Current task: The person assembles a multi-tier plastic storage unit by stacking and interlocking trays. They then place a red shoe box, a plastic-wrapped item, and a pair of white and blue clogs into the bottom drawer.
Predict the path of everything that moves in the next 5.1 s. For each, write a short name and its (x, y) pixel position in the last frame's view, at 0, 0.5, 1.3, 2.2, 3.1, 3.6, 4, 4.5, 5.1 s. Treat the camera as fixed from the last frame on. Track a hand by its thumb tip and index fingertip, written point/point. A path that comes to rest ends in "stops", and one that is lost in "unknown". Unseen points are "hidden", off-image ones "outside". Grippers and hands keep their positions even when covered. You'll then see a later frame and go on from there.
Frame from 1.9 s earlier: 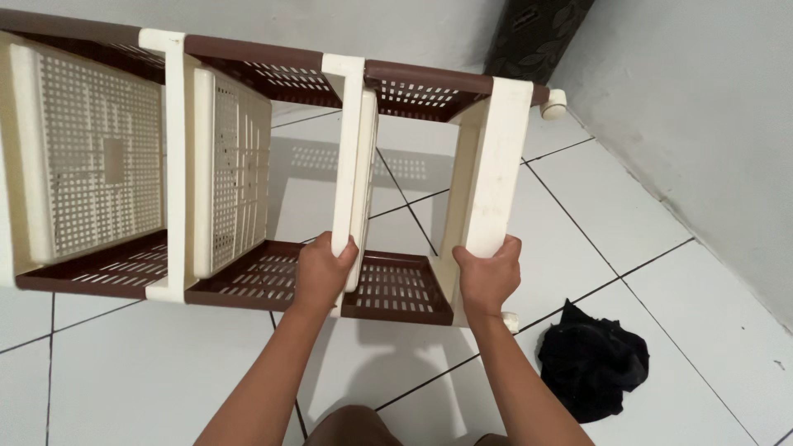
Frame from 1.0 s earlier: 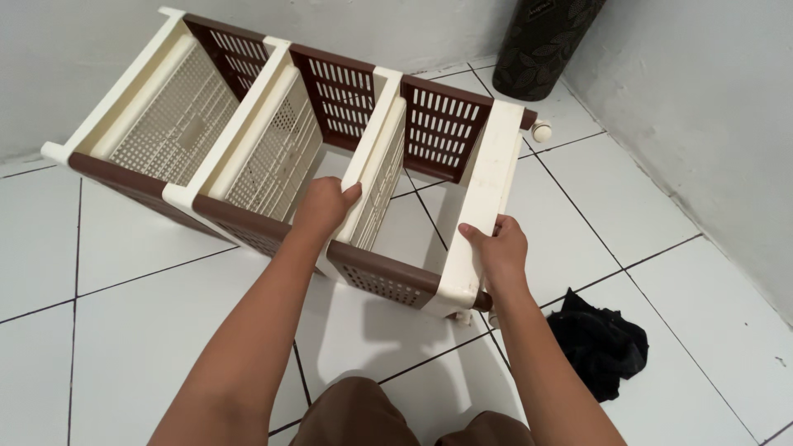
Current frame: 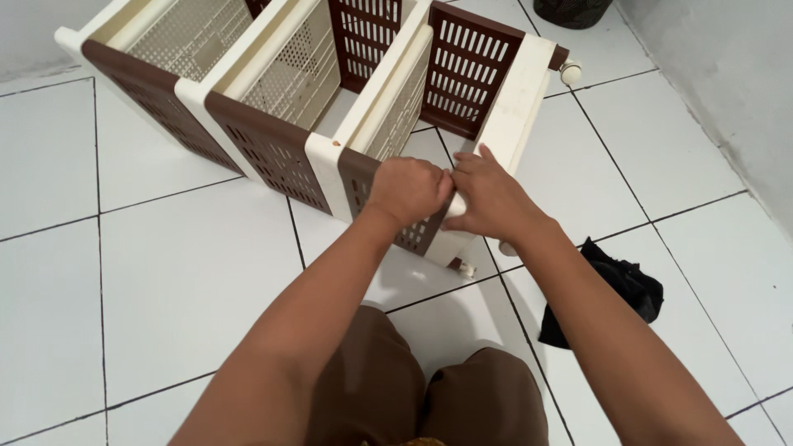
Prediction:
brown and cream plastic storage rack: (297, 93) (336, 100) (332, 79) (317, 84) (380, 56) (378, 54) (364, 49) (381, 67) (368, 67)
cream plastic tray with wheels: (502, 142) (513, 160) (501, 174) (487, 165) (457, 202) (414, 211) (394, 221) (463, 204) (476, 204)
left hand: (446, 174)/(430, 191) (434, 181)/(419, 188) (424, 184)/(396, 200) (499, 87)/(501, 91) (524, 95)/(473, 89) (500, 98)/(478, 92) (506, 90)/(469, 89) (372, 178)/(366, 124) (372, 150)/(370, 102)
right hand: (444, 230)/(448, 188) (437, 227)/(444, 206) (450, 211)/(453, 178) (506, 93)/(514, 111) (508, 185)/(520, 128) (491, 175)/(485, 136) (502, 197)/(485, 167) (511, 220)/(492, 154) (389, 248)/(401, 208)

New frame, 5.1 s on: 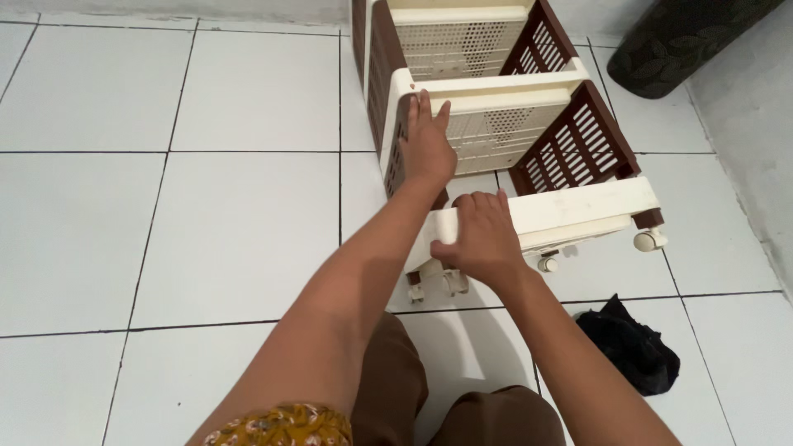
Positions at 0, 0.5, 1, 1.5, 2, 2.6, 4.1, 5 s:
brown and cream plastic storage rack: (465, 68) (459, 59) (445, 64) (475, 64) (462, 37) (464, 50) (450, 51) (462, 70)
cream plastic tray with wheels: (539, 225) (554, 225) (550, 224) (608, 205) (651, 191) (595, 193) (589, 160) (577, 181)
left hand: (437, 150)/(449, 103) (472, 148)/(454, 95) (484, 172)/(447, 179) (622, 113)/(596, 117) unknown
right hand: (439, 247)/(460, 211) (441, 282)/(486, 268) (440, 251)/(465, 252) (525, 223)/(610, 232) (627, 185)/(681, 194) (621, 143)/(624, 172) (513, 186)/(567, 132) (503, 210)/(568, 160)

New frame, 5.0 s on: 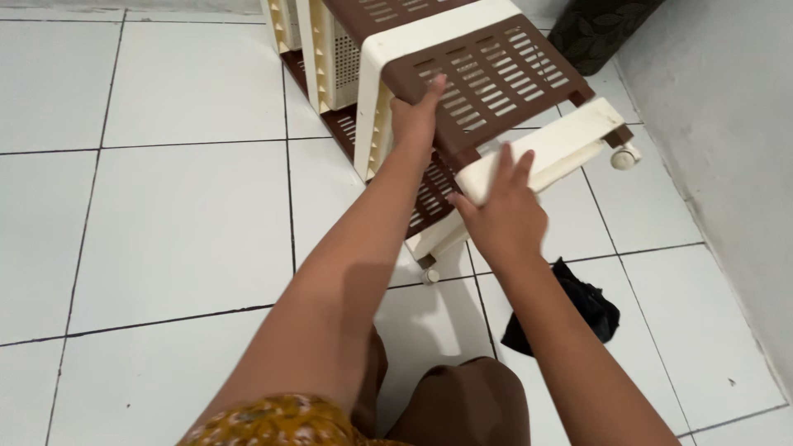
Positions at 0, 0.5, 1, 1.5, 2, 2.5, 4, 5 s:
brown and cream plastic storage rack: (403, 56) (395, 71) (394, 66) (417, 68) (419, 61) (432, 50) (410, 39) outside
cream plastic tray with wheels: (527, 167) (531, 194) (531, 199) (533, 227) (523, 215) (523, 216) (588, 243) (591, 218)
left hand: (432, 79)/(408, 95) (392, 225)/(391, 236) (380, 222)/(380, 227) (382, 225)/(381, 230) (383, 206)/(378, 214) (391, 200)/(388, 207) (353, 178)/(343, 184) (341, 65)/(319, 14)
right hand: (457, 201)/(516, 146) (404, 272)/(405, 251) (398, 261)/(403, 246) (391, 279)/(395, 265) (391, 276)/(397, 266) (409, 268)/(414, 258) (462, 248)/(467, 243) (488, 241)/(517, 230)

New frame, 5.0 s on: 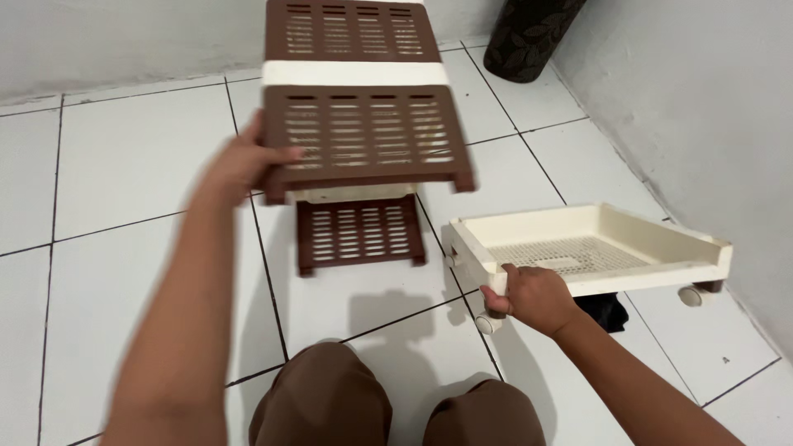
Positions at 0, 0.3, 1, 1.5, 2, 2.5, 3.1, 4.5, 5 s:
brown and cream plastic storage rack: (357, 87) (345, 100) (329, 103) (433, 138) (503, 145) (503, 145) (341, 100) (381, 55) (472, 77)
cream plastic tray with wheels: (582, 254) (535, 253) (485, 261) (516, 270) (509, 264) (484, 248) (471, 252) stops
black cloth: (602, 312) (602, 312) (602, 312) (602, 312) (611, 321) (679, 352) (689, 382) stops
left hand: (305, 151)/(275, 102) (286, 135)/(274, 90) (366, 194)/(368, 126) (409, 213)/(408, 182) (494, 333)/(501, 316) (461, 318)/(467, 297) (260, 56)/(224, 19) outside outside
right hand: (484, 291)/(512, 273) (459, 311)/(477, 283) (421, 346)/(435, 323) (461, 351)/(469, 324) (580, 347)/(584, 333) (646, 353)/(646, 351) (460, 121)/(455, 128) (520, 25)/outside outside

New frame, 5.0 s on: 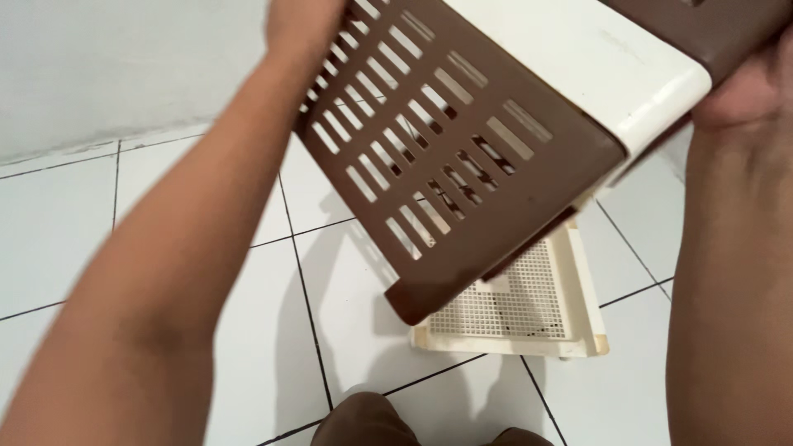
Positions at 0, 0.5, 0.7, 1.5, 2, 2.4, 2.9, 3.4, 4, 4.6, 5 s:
brown and cream plastic storage rack: (533, 93) (629, 138) (598, 161) (568, 222) (559, 235) (571, 219) (578, 206) (596, 201) (596, 197) (595, 197) (590, 200)
left hand: outside/(362, 25) (533, 257)/(489, 154) (482, 271)/(446, 184) (456, 261)/(436, 216) (447, 268)/(426, 207) (456, 242)/(443, 192) (446, 232)/(448, 202) (452, 217)/(451, 183) (457, 225)/(454, 192) stops
right hand: (690, 8)/outside (551, 109)/(606, 65) (475, 163)/(503, 139) (423, 206)/(440, 186) (606, 294)/(658, 287) (631, 286)/(638, 271) (644, 252)/(651, 234) (657, 245)/(666, 216) (649, 248)/(654, 222) stops

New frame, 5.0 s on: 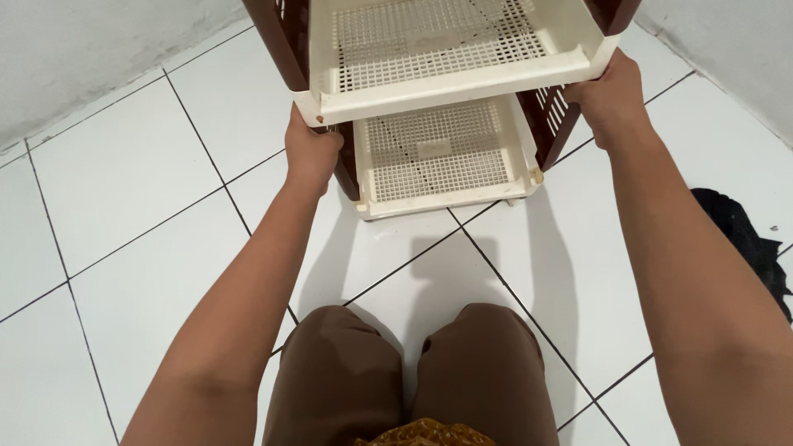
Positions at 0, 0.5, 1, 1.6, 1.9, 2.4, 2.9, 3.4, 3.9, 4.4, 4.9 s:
brown and cream plastic storage rack: (444, 47) (443, 53) (440, 57) (433, 57) (390, 65) (364, 79) (358, 93) (362, 103) (376, 107) (420, 86) (437, 59)
cream plastic tray with wheels: (437, 151) (437, 151) (437, 151) (439, 173) (412, 194) (484, 208) (476, 214) (466, 215) (459, 215) (386, 188) (401, 170)
left hand: (336, 140)/(324, 97) (341, 145)/(327, 104) (346, 162)/(330, 120) (323, 153)/(294, 122) (415, 230)/(375, 190) (437, 250)/(427, 236) (406, 265)/(387, 242) (394, 255)/(376, 238) (389, 252)/(373, 235) (450, 238)/(441, 225) (340, 169)/(296, 156)
right hand: (567, 94)/(569, 54) (573, 86)/(582, 51) (560, 113)/(572, 85) (534, 155)/(551, 136) (459, 197)/(491, 180) (512, 186)/(519, 161) (515, 178)/(509, 123) (511, 178)/(506, 142) (499, 190)/(506, 152) (465, 214)/(500, 153) (496, 182)/(516, 160)

